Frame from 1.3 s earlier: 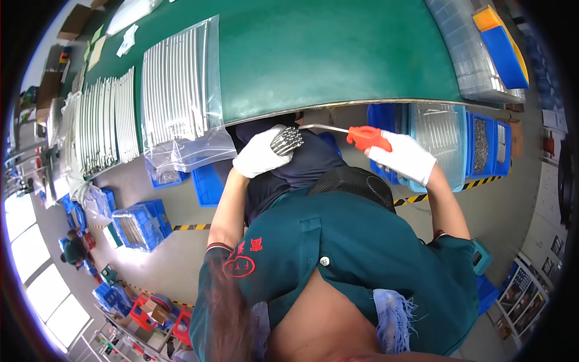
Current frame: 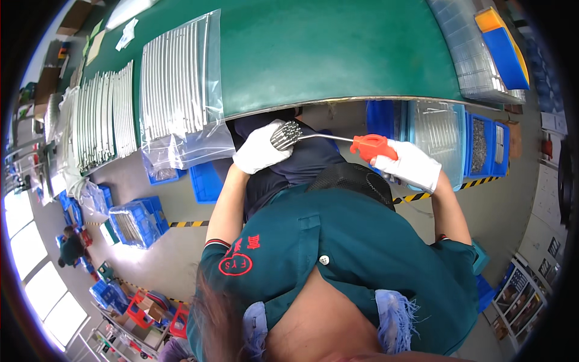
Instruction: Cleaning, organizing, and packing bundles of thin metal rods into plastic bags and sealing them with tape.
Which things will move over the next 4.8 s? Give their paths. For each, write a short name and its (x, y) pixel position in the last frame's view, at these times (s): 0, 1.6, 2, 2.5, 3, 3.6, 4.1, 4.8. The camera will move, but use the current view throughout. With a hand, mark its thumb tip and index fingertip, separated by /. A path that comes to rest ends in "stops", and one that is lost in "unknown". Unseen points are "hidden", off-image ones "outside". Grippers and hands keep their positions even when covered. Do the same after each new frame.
red air blow gun: (371, 148) (367, 143) (366, 140) (363, 142) (362, 133) (371, 140) (365, 146) (368, 143)
right hand: (371, 159)/(369, 148) (366, 159)/(364, 142) (366, 154)/(366, 141) (364, 157)/(364, 150) (360, 149)/(361, 134) (369, 159)/(367, 146) (365, 159)/(366, 155) (365, 156)/(365, 148)

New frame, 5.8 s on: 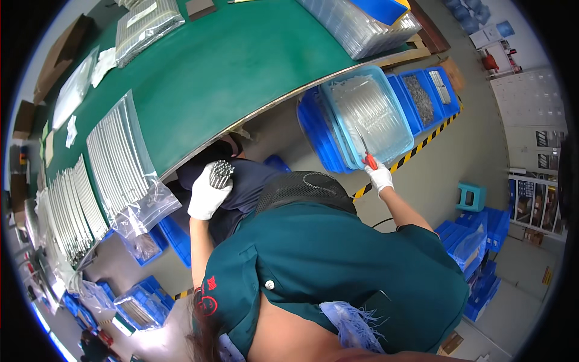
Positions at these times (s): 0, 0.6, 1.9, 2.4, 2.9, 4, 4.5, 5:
bundle of thin metal rods: (221, 175) (230, 169) (228, 176) (218, 189) (205, 219) (210, 226) (203, 215) (208, 219)
left hand: (231, 179)/(224, 164) (236, 178)/(238, 163) (243, 174)/(233, 157) (231, 190)/(215, 179) (223, 227)/(203, 201) (226, 236)/(208, 208) (220, 213)/(194, 206) (225, 234)/(210, 204)
right hand: (366, 164)/(371, 157) (331, 169)/(321, 162) (338, 156)/(333, 142) (228, 200)/(209, 176) (210, 236)/(191, 211) (219, 240)/(194, 222) (206, 235)/(192, 209) (212, 237)/(195, 212)

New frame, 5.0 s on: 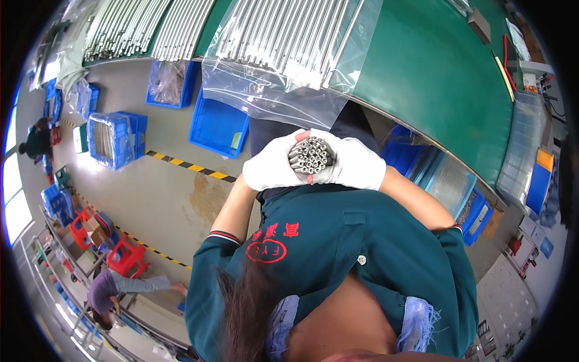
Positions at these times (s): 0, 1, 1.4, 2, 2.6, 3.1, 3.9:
bundle of thin metal rods: (310, 157) (308, 177) (314, 158) (252, 133) (368, 10) (414, 18) (451, 78)
clear zip bag of metal rods: (289, 41) (289, 41) (289, 41) (289, 41) (289, 41) (289, 41) (297, 29)
left hand: (314, 186)/(319, 141) (312, 187)/(308, 166) (322, 173)/(309, 136) (254, 120)/(245, 110) (420, 63)/(406, 10) (444, 61)/(435, 25) (265, 107)/(255, 41)
right hand: (306, 180)/(302, 136) (314, 200)/(295, 157) (311, 183)/(301, 139) (328, 167)/(318, 141) (355, 86)/(370, 35) (351, 57)/(383, 12) (460, 88)/(443, 63)

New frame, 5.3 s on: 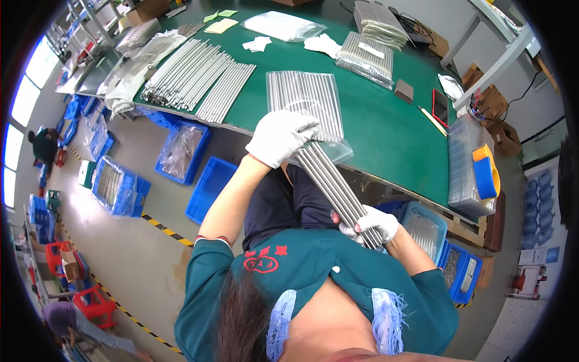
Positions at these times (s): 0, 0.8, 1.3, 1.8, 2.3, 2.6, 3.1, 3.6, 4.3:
bundle of thin metal rods: (337, 190) (311, 123) hidden hidden hidden hidden hidden hidden hidden
clear zip bag of metal rods: (306, 113) (298, 109) (305, 113) (306, 116) (303, 115) (301, 115) (294, 131) stops
left hand: (317, 131)/(315, 124) (319, 131)/(326, 120) (348, 179)/(354, 169) (335, 180)/(335, 171) (328, 151)/(334, 132) (324, 140)/(324, 116) (314, 175)/(316, 136) (316, 177)/(320, 138) (315, 170)/(309, 130)
right hand: (357, 230)/(335, 220) (310, 112)/(298, 114) (339, 111)/(318, 104) (366, 163)/(353, 165) (342, 150)/(350, 147) (331, 139)/(334, 146) (290, 223)/(283, 210) (325, 171)/(297, 196) (309, 177)/(310, 199)

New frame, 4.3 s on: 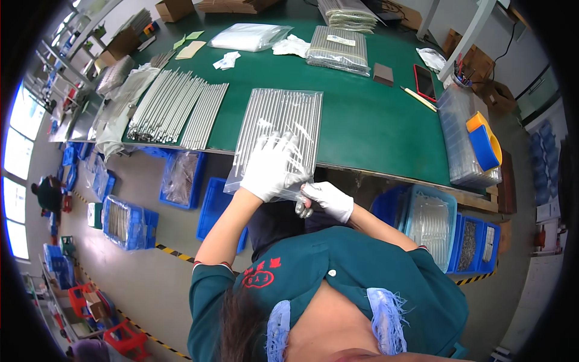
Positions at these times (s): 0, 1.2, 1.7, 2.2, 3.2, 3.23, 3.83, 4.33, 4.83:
clear zip bag of metal rods: (278, 140) (278, 140) (280, 139) (301, 141) (303, 145) (302, 144) (304, 143) (298, 138) (306, 147)
left hand: (307, 176)/(294, 137) (306, 181)/(310, 150) (291, 180)/(286, 143) (318, 178)/(315, 140) (270, 183)/(277, 186) (271, 180)/(277, 183) (269, 169)/(279, 174) (244, 171)/(248, 167) unknown
right hand: (302, 183)/(306, 205) (304, 192)/(298, 216) (295, 177)/(292, 204) (328, 178)/(331, 205) (334, 183)/(320, 196) (335, 183)/(320, 196) (344, 175)/(324, 183) (320, 175)/(313, 183) (319, 196)/(313, 196)

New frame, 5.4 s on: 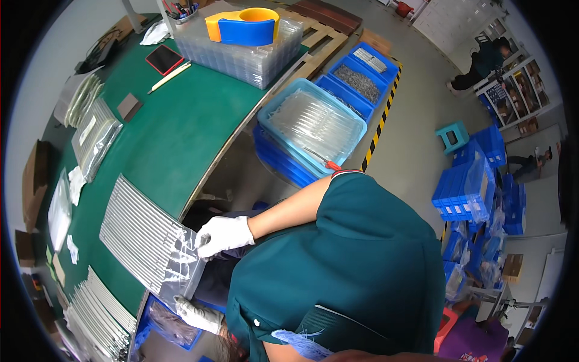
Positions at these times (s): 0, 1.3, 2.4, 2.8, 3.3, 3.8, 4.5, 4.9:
right hand: (200, 256)/(202, 256) (237, 256)/(241, 250) (190, 215)/(179, 210) (189, 219)/(182, 211) (186, 221)/(181, 214) (183, 226)/(176, 221) (180, 232)/(174, 226) (179, 234)/(171, 229)

